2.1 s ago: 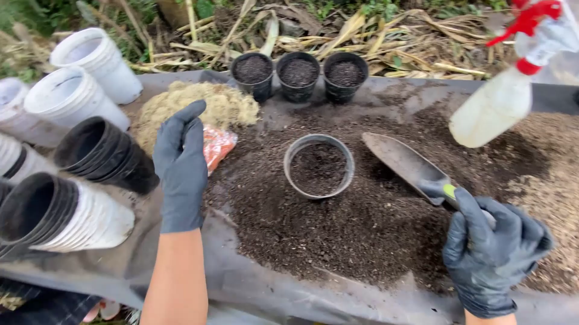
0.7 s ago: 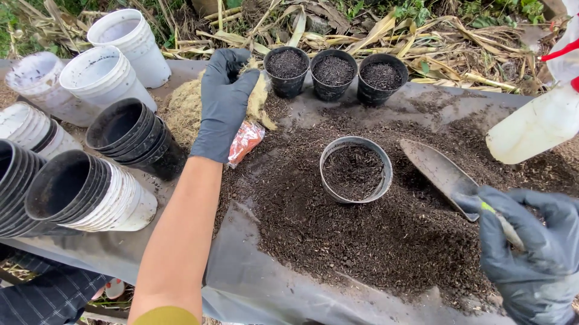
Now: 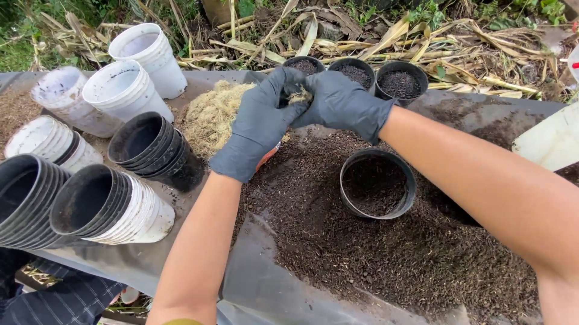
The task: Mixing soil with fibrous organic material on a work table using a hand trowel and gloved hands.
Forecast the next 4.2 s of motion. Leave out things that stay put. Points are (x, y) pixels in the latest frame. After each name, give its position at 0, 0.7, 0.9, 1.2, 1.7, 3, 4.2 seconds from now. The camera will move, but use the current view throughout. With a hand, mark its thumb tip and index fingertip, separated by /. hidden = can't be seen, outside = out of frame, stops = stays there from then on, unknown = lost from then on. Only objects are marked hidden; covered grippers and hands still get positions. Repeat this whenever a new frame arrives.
gray-rimmed plastic pot partly filled with soil: (377, 185) (377, 185) (377, 185) (377, 185) (385, 189) (366, 185) (321, 157)
small tuft of pale fiber: (299, 94) (319, 92) (363, 65) (437, 45) (414, 158) (361, 178) (316, 163)
left hand: (302, 101)/(299, 76) (280, 119)/(279, 109) (264, 119)/(274, 108) (286, 113)/(266, 69) (396, 246)/(371, 139) (387, 217)/(342, 146) (339, 179)/(310, 132)
right hand: (294, 126)/(293, 98) (322, 85)/(318, 85) (368, 79)/(367, 69) (437, 54)/(428, 61) (421, 163)/(397, 150) (378, 178)/(366, 178) (546, 233)/(552, 209)

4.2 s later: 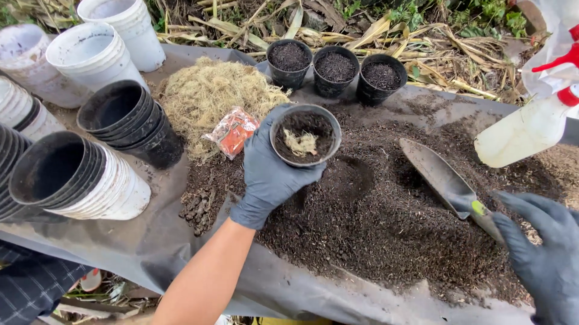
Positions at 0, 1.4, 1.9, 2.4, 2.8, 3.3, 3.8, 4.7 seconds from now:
metal hand trowel with green-tipped handle: (455, 192) (330, 281) (388, 209) (398, 246) (490, 244) (443, 272) (479, 176) outside
gray-rimmed plastic pot partly filled with soil: (306, 137) (263, 119) (262, 118) (271, 126) (291, 143) (292, 144) (299, 147) (292, 153)
small tuft of pale fiber: (300, 143) (260, 129) (258, 127) (274, 134) (300, 147) (303, 146) (301, 148) (312, 154)
left hand: (322, 159)/(296, 111) (229, 110)/(237, 96) (280, 137)/(235, 97) (301, 143)/(249, 104) (324, 162)/(277, 117) (328, 162)/(281, 119) (330, 158)/(279, 116) (330, 174)/(287, 125)
right hand: (496, 215)/(502, 195) (371, 307)/(368, 278) (420, 252)/(429, 230) (429, 279)/(427, 265) (494, 288)/(511, 256) (464, 280)/(455, 255) (492, 206)/(510, 178) (567, 252)/(577, 252)

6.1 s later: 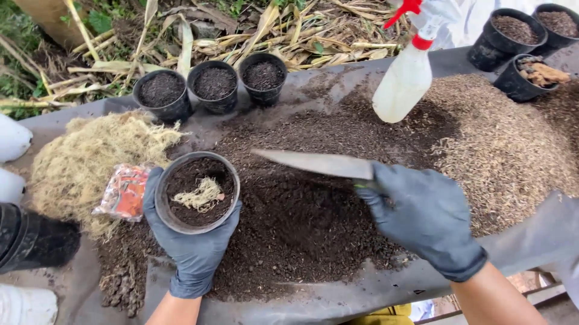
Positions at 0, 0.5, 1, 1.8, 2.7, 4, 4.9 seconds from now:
metal hand trowel with green-tipped handle: (346, 167) (367, 177) (287, 206) (374, 217) (365, 203) (402, 173) (291, 113)
gray-rimmed plastic pot partly filled with soil: (198, 194) (194, 194) (168, 193) (191, 194) (190, 192) (192, 192) (151, 192)
small tuft of pale fiber: (200, 195) (194, 196) (169, 198) (190, 199) (189, 195) (192, 196) (153, 196)
left hand: (234, 203)/(159, 174) (233, 203)/(153, 174) (184, 210)/(122, 179) (229, 206)/(151, 177) (228, 203)/(148, 178) (230, 203)/(152, 177) (198, 200)/(99, 184)
right hand: (360, 181)/(378, 190) (388, 176)/(399, 176) (303, 193)/(328, 207) (395, 213)/(388, 196) (391, 196)/(387, 185) (417, 185)/(411, 157) (311, 110)/(322, 126)

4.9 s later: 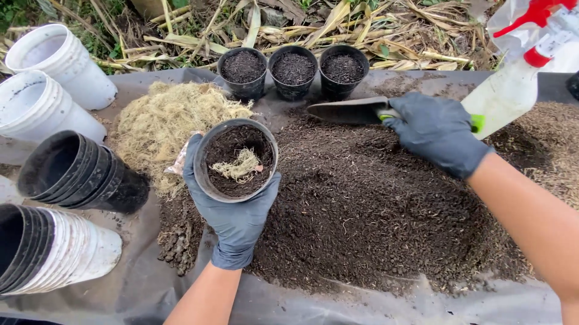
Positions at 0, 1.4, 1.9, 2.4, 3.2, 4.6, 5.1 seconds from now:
metal hand trowel with green-tipped handle: (371, 111) (430, 169) (489, 150) (463, 149) (447, 212) (354, 251) (459, 263)
gray-rimmed plastic pot partly filled with soil: (236, 162) (262, 168) (271, 171) (271, 170) (257, 162) (242, 161) (242, 161)
small tuft of pale fiber: (237, 166) (261, 172) (270, 176) (269, 174) (257, 168) (242, 169) (243, 167)
left hand: (275, 179)/(195, 145) (296, 187)/(227, 148) (305, 194)/(244, 146) (304, 196)/(241, 148) (290, 183)/(222, 144) (279, 177)/(204, 145) (269, 184)/(205, 146)
right hand: (395, 111)/(403, 130) (458, 188)/(462, 161) (499, 170)/(516, 155) (475, 169)/(484, 157) (469, 224)/(497, 211) (379, 259)/(375, 236) (472, 285)/(493, 259)

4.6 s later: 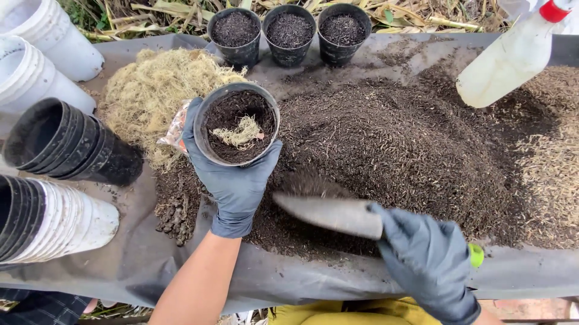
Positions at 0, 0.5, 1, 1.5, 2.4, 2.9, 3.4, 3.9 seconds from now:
metal hand trowel with green-tipped handle: (355, 218) (460, 230) (444, 212) (388, 162) (426, 141) (481, 154) (436, 167) (498, 108)
gray-rimmed plastic pot partly filled with soil: (237, 125) (237, 125) (244, 126) (244, 126) (246, 127) (248, 128) (256, 130) (258, 130)
small tuft of pale fiber: (238, 134) (239, 132) (246, 132) (245, 132) (247, 133) (249, 134) (256, 135) (258, 136)
left hand: (277, 142)/(196, 108) (267, 150)/(197, 109) (284, 144)/(205, 110) (282, 146)/(203, 107) (279, 152)/(207, 106) (286, 148)/(209, 107) (292, 148)/(217, 108) (294, 154)/(222, 110)
right hand: (380, 226)/(377, 203) (472, 251)/(495, 225) (488, 215)/(475, 196) (431, 164)/(426, 170) (465, 150)/(448, 121) (527, 178)/(504, 144) (464, 163)/(481, 193) (506, 117)/(517, 126)

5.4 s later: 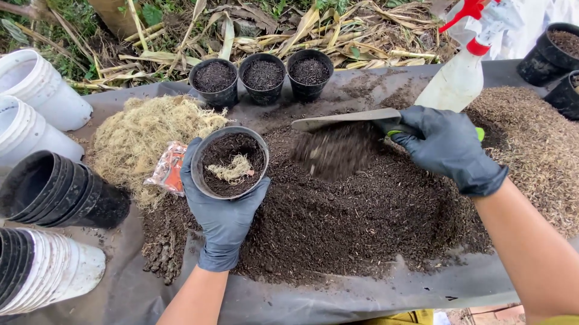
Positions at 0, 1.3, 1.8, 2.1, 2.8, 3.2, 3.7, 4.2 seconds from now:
metal hand trowel with green-tipped handle: (373, 118) (439, 200) (427, 286) (411, 252) (364, 280) (379, 191) (316, 240) (490, 176)
gray-rimmed plastic pot partly filled with soil: (230, 163) (230, 165) (235, 165) (231, 162) (215, 160) (215, 160) (198, 160) (225, 164)
small tuft of pale fiber: (231, 170) (231, 172) (237, 171) (233, 169) (217, 168) (216, 168) (202, 167) (227, 171)
left hand: (264, 182)/(196, 147) (263, 186)/(197, 151) (269, 184)/(204, 150) (263, 183)/(197, 149) (248, 182)/(179, 148) (245, 184)/(178, 146) (230, 179)/(159, 151) (256, 187)/(189, 150)
right hand: (405, 135)/(383, 124) (470, 207)/(455, 181) (470, 288)/(437, 263) (452, 258)/(417, 232) (390, 294)/(371, 259) (385, 200)/(400, 175) (343, 234)/(329, 216) (497, 204)/(518, 191)

